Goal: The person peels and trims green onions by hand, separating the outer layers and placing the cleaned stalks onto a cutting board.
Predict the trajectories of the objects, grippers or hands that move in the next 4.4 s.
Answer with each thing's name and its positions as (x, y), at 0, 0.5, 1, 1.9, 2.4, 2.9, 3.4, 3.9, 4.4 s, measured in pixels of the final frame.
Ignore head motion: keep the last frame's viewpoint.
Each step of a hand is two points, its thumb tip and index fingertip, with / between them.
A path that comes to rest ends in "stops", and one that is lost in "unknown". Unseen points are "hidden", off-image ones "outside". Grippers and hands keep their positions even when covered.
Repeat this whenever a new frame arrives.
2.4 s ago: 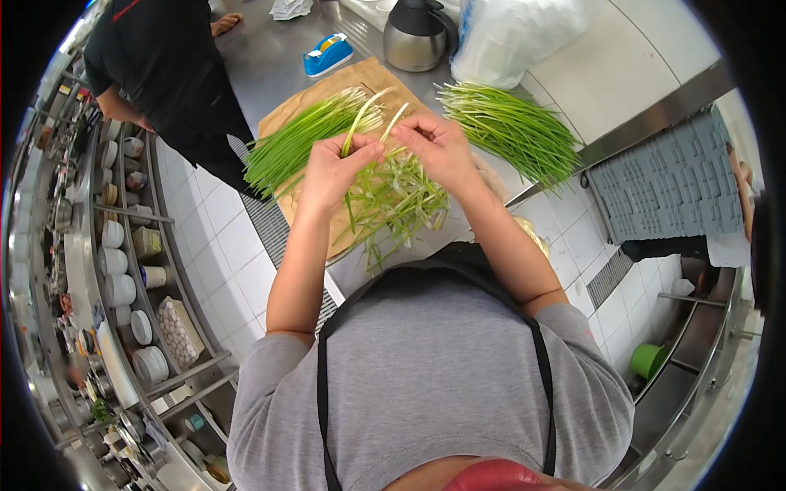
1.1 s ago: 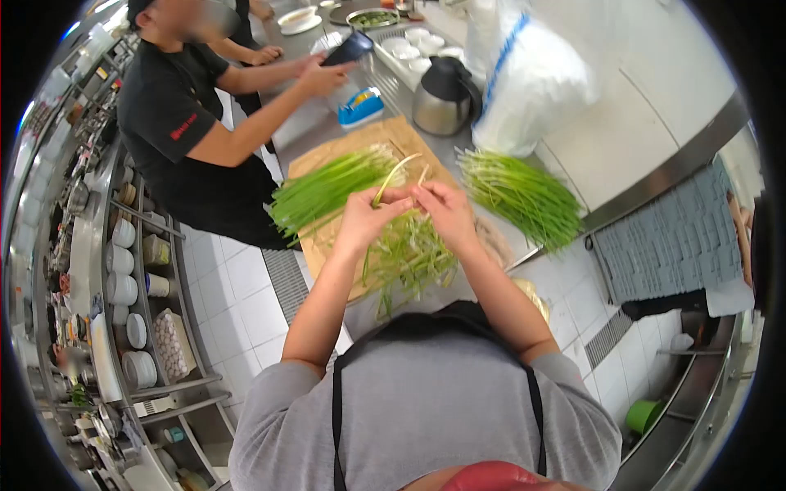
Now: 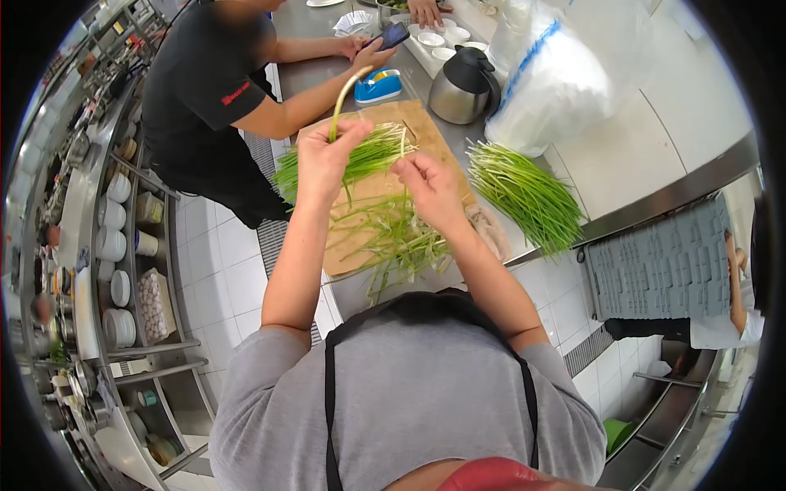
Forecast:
green onion stalk: (333, 133) (348, 125) (287, 91) (371, 109) (385, 114) (374, 128) (363, 136) (388, 145) (392, 181)
green onion stalk: (404, 166) (389, 153) (334, 113) (420, 133) (419, 124) (383, 127) (374, 136) (392, 148) (396, 185)
left hand: (366, 124)/(367, 127) (382, 114)/(384, 119) (315, 74)/(317, 79) (415, 107)/(413, 92) (410, 115)/(416, 104) (390, 127)/(396, 133) (378, 136)/(382, 145) (393, 151)/(385, 151) (391, 178)/(390, 194)
right hand: (400, 165)/(397, 171) (394, 170)/(392, 169) (429, 254)/(436, 253) (416, 119)/(439, 122) (431, 110)/(447, 110) (467, 85)/(471, 69) (467, 80)/(469, 72) (436, 156)/(429, 141) (497, 174)/(496, 168)

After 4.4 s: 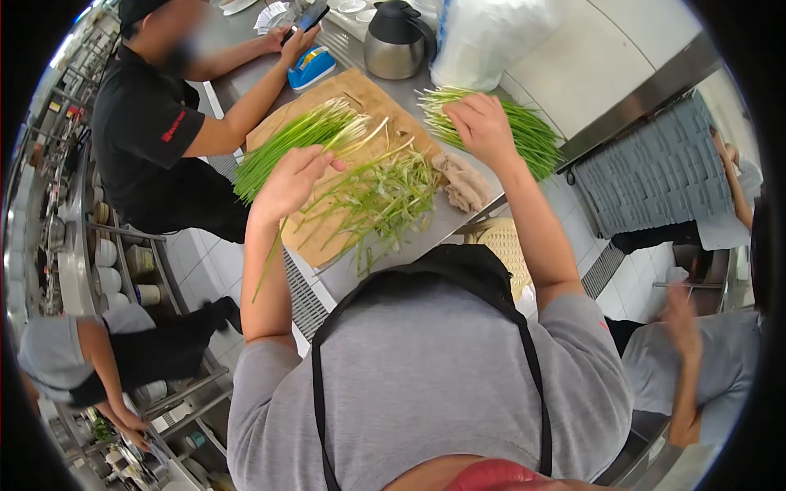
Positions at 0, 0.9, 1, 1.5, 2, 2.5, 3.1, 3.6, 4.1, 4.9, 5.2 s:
green onion stalk: (334, 157) (404, 143) (404, 140) (401, 139) (400, 163) (372, 128) (539, 75) (494, 106) hidden hidden hidden
green onion stalk: (340, 160) (424, 141) (423, 141) (420, 135) (405, 149) (388, 136) (546, 80) (498, 109) hidden hidden hidden
left hand: (332, 155)/(337, 170) (402, 150)/(402, 145) (397, 143)/(398, 141) (397, 144)/(394, 139) (396, 155)/(396, 157) (364, 127)/(364, 129) (339, 180)/(338, 176) (353, 197)/(353, 189) (360, 177)/(357, 172) (420, 88)/(419, 88) (395, 127)/(399, 130)
right hand: (445, 116)/(442, 110) (426, 125)/(419, 131) (424, 125)/(417, 131) (424, 116)/(415, 121) (414, 122)/(404, 130) (371, 141)/(376, 147) (554, 17)/(538, 18) (477, 91)/(478, 88) (448, 89)/(449, 87) (451, 97)/(450, 93) (408, 122)/(401, 110)

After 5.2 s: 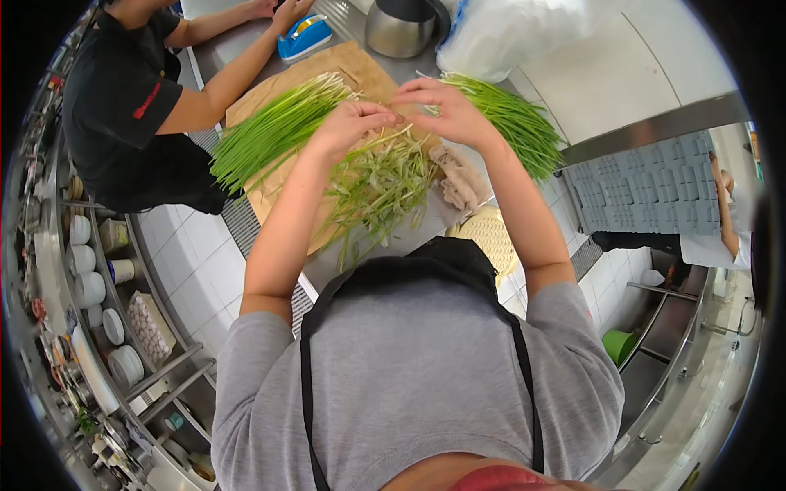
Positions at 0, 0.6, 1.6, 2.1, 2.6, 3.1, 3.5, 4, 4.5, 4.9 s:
green onion stalk: hidden hidden (349, 153) (378, 148) (343, 128) (360, 118) (365, 128) (289, 92) (285, 91) (237, 85)
left hand: (393, 117)/(396, 119) (355, 145)/(356, 138) (342, 159)/(335, 157) (382, 153)/(379, 141) (350, 118)/(350, 110) (355, 102)/(357, 94) (356, 91)/(357, 90) (258, 72)/(262, 68) (245, 64)/(246, 60) (186, 82)/(186, 76)
right hand: (409, 113)/(403, 99) (406, 182)/(400, 176) (417, 139)/(414, 135) (414, 135)/(415, 130) (428, 141)/(426, 136) (368, 131)/(363, 131) (369, 123)/(362, 124) (382, 200)/(384, 200) (389, 138)/(389, 136) (357, 180)/(355, 176)

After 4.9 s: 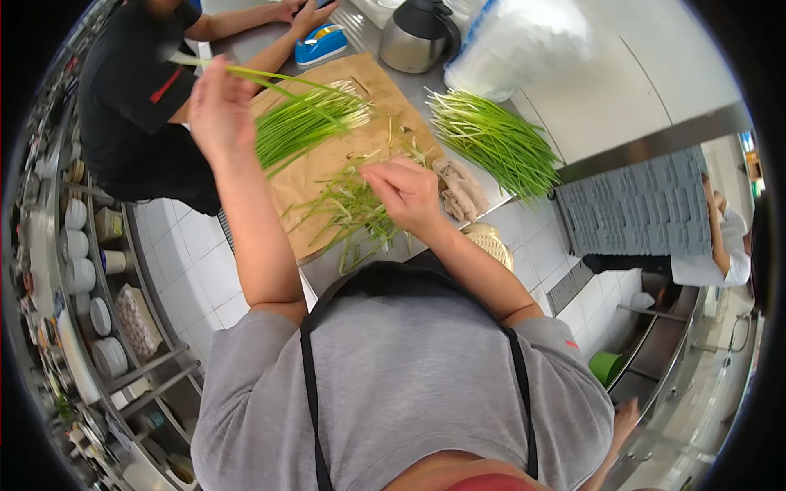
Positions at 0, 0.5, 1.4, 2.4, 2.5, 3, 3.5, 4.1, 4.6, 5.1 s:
green onion stalk: (264, 77) (509, 97) (497, 114) hidden hidden hidden hidden hidden hidden hidden
green onion stalk: hidden hidden hidden hidden hidden hidden hidden hidden (307, 130) (361, 159)
left hand: (216, 66)/(216, 61) (490, 83)/(491, 85) (471, 98)/(468, 91) (381, 172)/(383, 167) (380, 181)/(389, 172) (365, 186)/(373, 181) (354, 167)/(378, 162) (339, 173)/(332, 164) (320, 127)/(315, 126) (357, 162)/(349, 156)
right hand: (368, 180)/(367, 175) (385, 189)/(389, 187) (507, 114)/(507, 112) (415, 178)/(415, 168) (403, 176)/(403, 165) (395, 189)/(397, 179) (403, 172)/(406, 160) (402, 187)/(400, 176) (411, 186)/(406, 175) (390, 129)/(388, 137)

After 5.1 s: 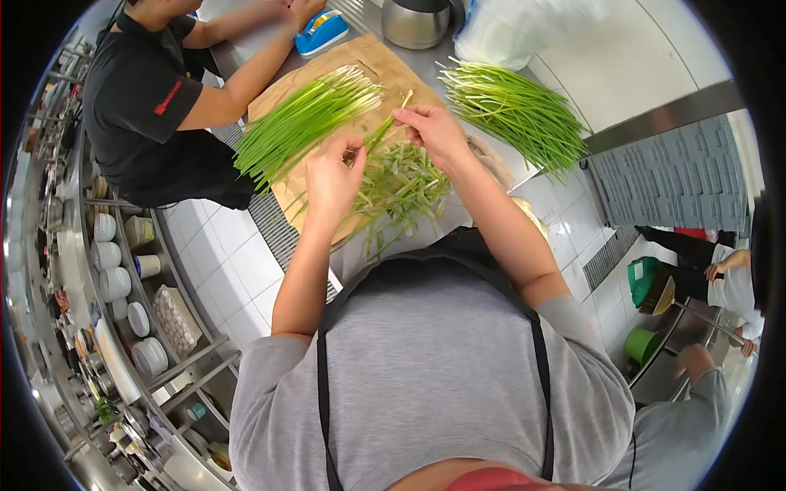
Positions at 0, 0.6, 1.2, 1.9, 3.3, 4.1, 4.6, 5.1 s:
green onion stalk: (368, 145) (363, 140) (344, 131) (356, 125) (354, 131) (348, 132) (344, 143) (313, 160)
left hand: (364, 149)/(355, 143) (370, 121)/(371, 119) (356, 102)/(354, 104) (357, 102)/(359, 103) (358, 112)/(360, 104) (352, 118)/(356, 122) (365, 144)/(360, 152) (340, 146)/(335, 155)
right hand: (396, 110)/(394, 119) (385, 107)/(386, 112) (364, 91)/(361, 89) (374, 91)/(372, 93) (377, 107)/(375, 109) (430, 75)/(429, 81) (436, 112)/(430, 107) (428, 133)/(425, 123)

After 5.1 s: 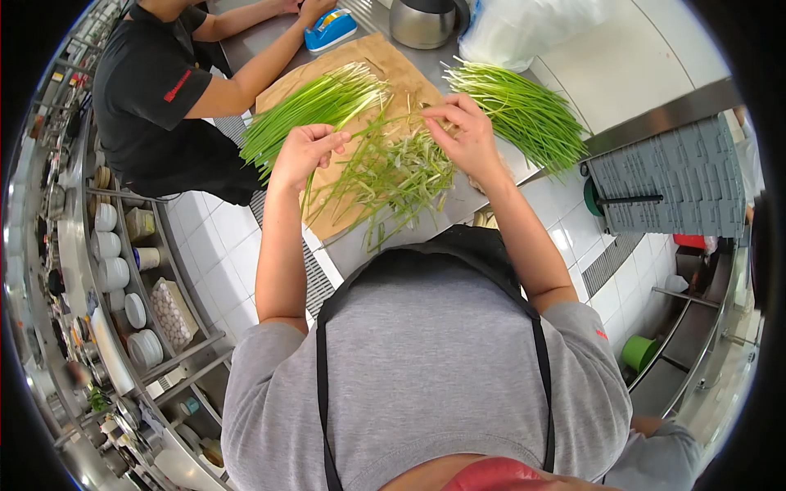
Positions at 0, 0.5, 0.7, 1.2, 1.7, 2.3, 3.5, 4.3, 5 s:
green onion stalk: (319, 147) (329, 139) (342, 137) (351, 139) (379, 129) (380, 122) (385, 116) (404, 109) (389, 118)
left hand: (347, 134)/(341, 144) (346, 134)/(343, 145) (361, 131)/(357, 144) (355, 126)/(364, 131) (382, 124)/(389, 121) (379, 114)/(386, 118) (387, 111)/(391, 109) (400, 123)/(404, 111) (391, 122)/(393, 112)
right hand: (432, 124)/(429, 114) (426, 119)/(424, 120) (416, 124)/(414, 102) (429, 154)/(429, 150) (419, 94)/(417, 93) (400, 111)/(403, 117) (424, 106)/(421, 111) (424, 95)/(418, 99) (425, 108)/(423, 93)

